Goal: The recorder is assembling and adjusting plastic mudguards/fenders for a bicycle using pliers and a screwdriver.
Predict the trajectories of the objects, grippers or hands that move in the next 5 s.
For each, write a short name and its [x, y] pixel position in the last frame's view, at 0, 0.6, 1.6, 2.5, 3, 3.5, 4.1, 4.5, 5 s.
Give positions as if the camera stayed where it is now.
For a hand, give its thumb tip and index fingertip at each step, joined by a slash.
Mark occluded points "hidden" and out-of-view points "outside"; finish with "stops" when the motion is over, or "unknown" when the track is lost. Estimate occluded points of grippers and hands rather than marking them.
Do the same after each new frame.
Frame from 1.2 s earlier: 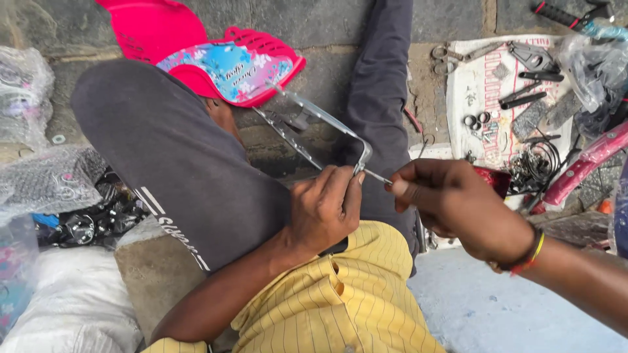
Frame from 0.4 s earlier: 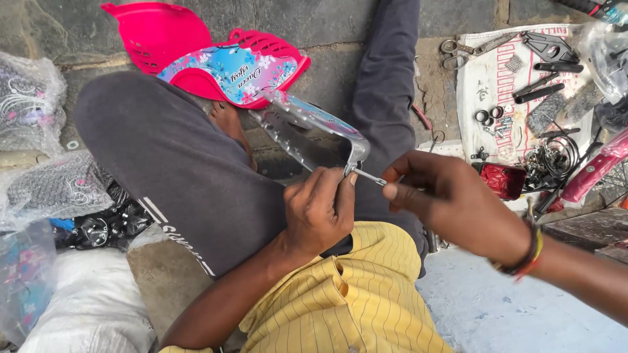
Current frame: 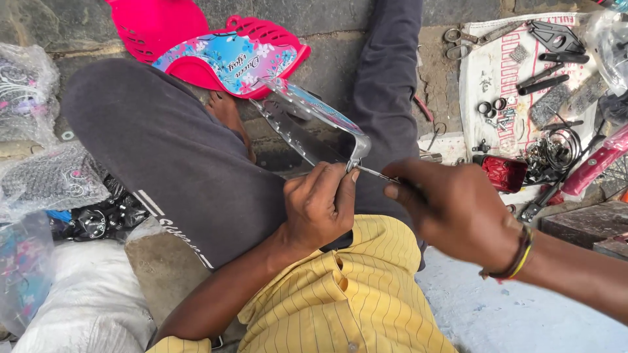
silver floral bicycle guard: [318, 118] [308, 115] [270, 109] [271, 89] hidden hidden [148, 76] [149, 88] [150, 90]
green-handled screwdriver: [391, 178] [371, 173] [353, 133] [400, 121] hidden hidden [328, 111] [302, 114] [289, 108]
left hand: [351, 170]/[347, 172] [335, 163]/[331, 169] [337, 168]/[313, 136] [291, 174]/[277, 159] unknown
right hand: [398, 193]/[395, 170] [379, 178]/[378, 184] [337, 133]/[335, 113] [384, 120]/[389, 103] [467, 97]/[470, 97] [466, 86]/[468, 92] [298, 131]/[302, 120] [267, 125]/[270, 116] [263, 122]/[273, 107]

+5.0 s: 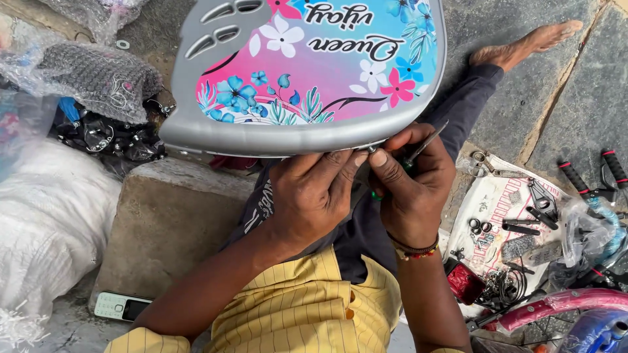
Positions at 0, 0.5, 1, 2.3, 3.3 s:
silver floral bicycle guard: [309, 65] [310, 71] [311, 79] [321, 77] [323, 83]
green-handled screwdriver: [410, 158] [412, 153] [389, 218] [388, 193] [391, 191]
small metal screw: [371, 149] [368, 153] [370, 157] [374, 163] [378, 164]
left hand: [362, 153]/[358, 135] [360, 156]/[358, 139] [361, 159]/[356, 144] [363, 164]/[359, 149] [372, 165]/[368, 152]
right hand: [378, 154]/[393, 147] [373, 156]/[391, 144] [376, 223]/[391, 191] [382, 216]/[400, 197] [400, 209]/[398, 194]

